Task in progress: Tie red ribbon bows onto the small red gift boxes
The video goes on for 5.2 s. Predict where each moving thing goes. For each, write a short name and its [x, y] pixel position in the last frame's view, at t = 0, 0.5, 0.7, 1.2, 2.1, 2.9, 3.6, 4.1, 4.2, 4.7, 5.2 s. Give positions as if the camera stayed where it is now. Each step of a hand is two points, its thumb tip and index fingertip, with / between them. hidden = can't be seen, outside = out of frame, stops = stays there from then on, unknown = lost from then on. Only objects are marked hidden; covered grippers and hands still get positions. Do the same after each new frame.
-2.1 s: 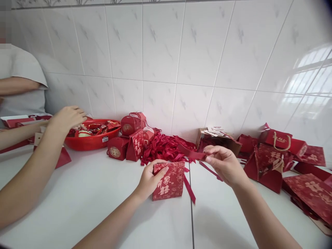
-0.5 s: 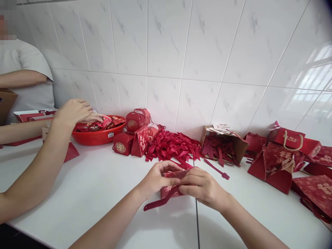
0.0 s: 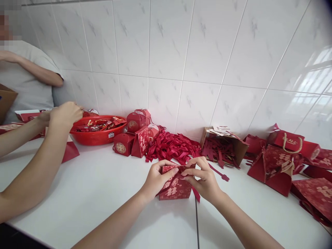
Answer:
red floral gift box with gold characters: [175, 185] [176, 187] [177, 187] [177, 188] [177, 188] [181, 186] [186, 177] [184, 173] stops
dark red ribbon strap: [175, 174] [173, 176] [174, 177] [174, 176] [174, 175] [172, 167] [171, 165] [174, 167] [176, 169] [179, 171] [179, 173]
left hand: [178, 168]/[176, 167] [179, 170]/[181, 169] [178, 168]/[180, 169] [179, 169]/[181, 171] [178, 168]/[179, 173] [171, 163]/[177, 161] [162, 153]/[161, 157] [174, 165]/[177, 162] [175, 168]/[181, 166] [176, 173]/[184, 172] [175, 176]/[185, 176]
right hand: [185, 173]/[182, 175] [186, 173]/[183, 176] [186, 173]/[184, 175] [188, 173]/[184, 176] [187, 172]/[184, 175] [186, 166]/[194, 170] [189, 173]/[194, 177] [184, 175]/[190, 182] [183, 177]/[189, 183] stops

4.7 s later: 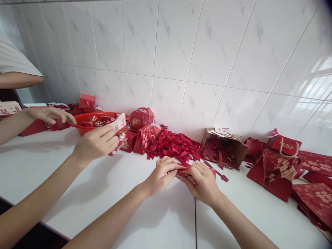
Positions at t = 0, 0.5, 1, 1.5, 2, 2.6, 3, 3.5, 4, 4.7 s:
red floral gift box with gold characters: [184, 172] [183, 171] [185, 172] [189, 173] [190, 173] [189, 173] [226, 166] [297, 198] stops
left hand: [177, 169]/[185, 169] [176, 172]/[186, 172] [176, 174]/[180, 175] [180, 175]/[185, 167] [183, 173]/[186, 171] [184, 173]/[185, 171] [182, 175]/[180, 151] [181, 177]/[184, 164] [179, 180]/[185, 170] [182, 170]/[183, 168]
right hand: [183, 174]/[188, 180] [183, 175]/[188, 180] [184, 174]/[187, 178] [183, 175]/[184, 166] [185, 173]/[183, 162] [186, 174]/[184, 173] [225, 147]/[229, 148] [265, 148]/[261, 142] [232, 165]/[236, 165] [190, 166]/[184, 165]

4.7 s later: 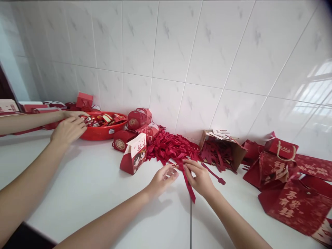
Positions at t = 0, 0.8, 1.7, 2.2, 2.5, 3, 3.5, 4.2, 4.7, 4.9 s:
red and cream gift box with cartoon couple: [134, 154] [134, 154] [134, 154] [134, 154] [134, 154] [137, 148] [171, 185] [177, 189] [178, 187] [181, 181]
dark red ribbon strap: [179, 166] [179, 189] [171, 186] [174, 187] [175, 179] [176, 179] [179, 189] [177, 189] [175, 185] [178, 180]
left hand: [177, 172]/[179, 171] [171, 167]/[171, 173] [175, 174]/[175, 181] [177, 174]/[174, 181] [177, 175]/[174, 182] [143, 146]/[132, 134] [172, 166]/[171, 161] [176, 171]/[171, 176] [179, 180]/[174, 173] [180, 182]/[175, 167]
right hand: [186, 169]/[180, 167] [180, 178]/[179, 184] [177, 181]/[177, 179] [176, 183]/[176, 185] [179, 182]/[173, 186] [180, 180]/[174, 185] [179, 177]/[180, 177] [182, 173]/[181, 173] [183, 172]/[190, 173] [186, 175]/[192, 177]

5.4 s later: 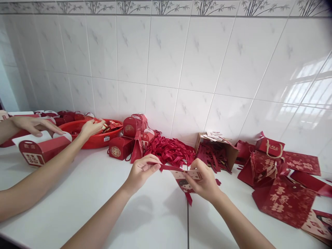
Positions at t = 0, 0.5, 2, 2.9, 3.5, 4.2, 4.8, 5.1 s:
red and cream gift box with cartoon couple: [186, 181] [179, 183] [177, 184] [175, 201] [177, 196] [244, 171] [246, 173] [246, 173]
dark red ribbon strap: [167, 167] [164, 174] [169, 185] [170, 183] [173, 176] hidden hidden hidden
left hand: [161, 163]/[160, 167] [164, 167]/[167, 164] [172, 182]/[176, 181] [174, 183]/[178, 184] [175, 176]/[178, 178] [176, 184]/[178, 173] [177, 200]/[184, 191] [176, 194]/[183, 190]
right hand: [187, 172]/[194, 174] [180, 185]/[187, 189] [177, 183]/[187, 182] [178, 184]/[190, 183] [185, 191]/[182, 178] [251, 154]/[255, 149] [222, 158]/[224, 157] [224, 157]/[224, 157]

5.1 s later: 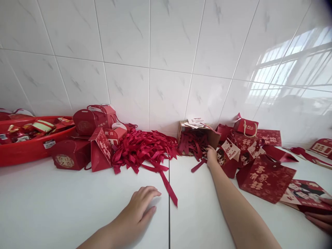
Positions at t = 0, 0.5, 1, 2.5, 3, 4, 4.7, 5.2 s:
red floral gift box with gold characters: [101, 150] [101, 150] [101, 150] [101, 150] [101, 150] [129, 135] [165, 178] [184, 175]
dark red ribbon strap: hidden hidden [169, 165] outside [128, 240] [113, 182] hidden hidden
left hand: [152, 206]/[161, 197] [151, 207]/[161, 198] [149, 192]/[150, 182] [147, 220]/[153, 222] [150, 212]/[152, 215] [84, 105]/[51, 63] unknown
right hand: [205, 145]/[205, 145] [206, 145]/[206, 143] [176, 173]/[173, 164] [153, 221]/[150, 227] [153, 217]/[152, 219] [164, 167]/[166, 164] unknown

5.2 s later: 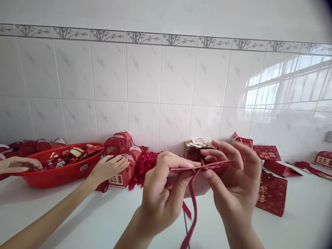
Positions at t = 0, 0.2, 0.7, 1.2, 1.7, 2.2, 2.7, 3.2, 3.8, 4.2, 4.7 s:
red floral gift box with gold characters: [197, 176] [193, 175] [191, 176] [193, 174] [197, 174] [197, 174] [196, 173] [195, 172] [198, 171] [196, 174] [191, 172]
dark red ribbon strap: [193, 204] [185, 198] [163, 153] [171, 163] [173, 176] [176, 174] [180, 175] [183, 183] [185, 198] [177, 174] [173, 170]
left hand: [187, 173]/[193, 171] [194, 179]/[189, 155] [157, 151]/[159, 149] [166, 165]/[177, 162] [180, 167]/[179, 169] [182, 163]/[186, 163] [184, 166]/[193, 161] [187, 178]/[196, 177] [189, 196]/[197, 179] [184, 179]/[185, 166] [183, 175]/[183, 168]
right hand: [205, 169]/[231, 146] [203, 163]/[211, 162] [198, 170]/[206, 170] [194, 189]/[202, 188] [197, 188]/[205, 186] [195, 185]/[202, 183] [194, 183]/[201, 181] [198, 183]/[205, 180] [205, 188]/[216, 194] [198, 180]/[206, 179] [195, 178]/[206, 183]

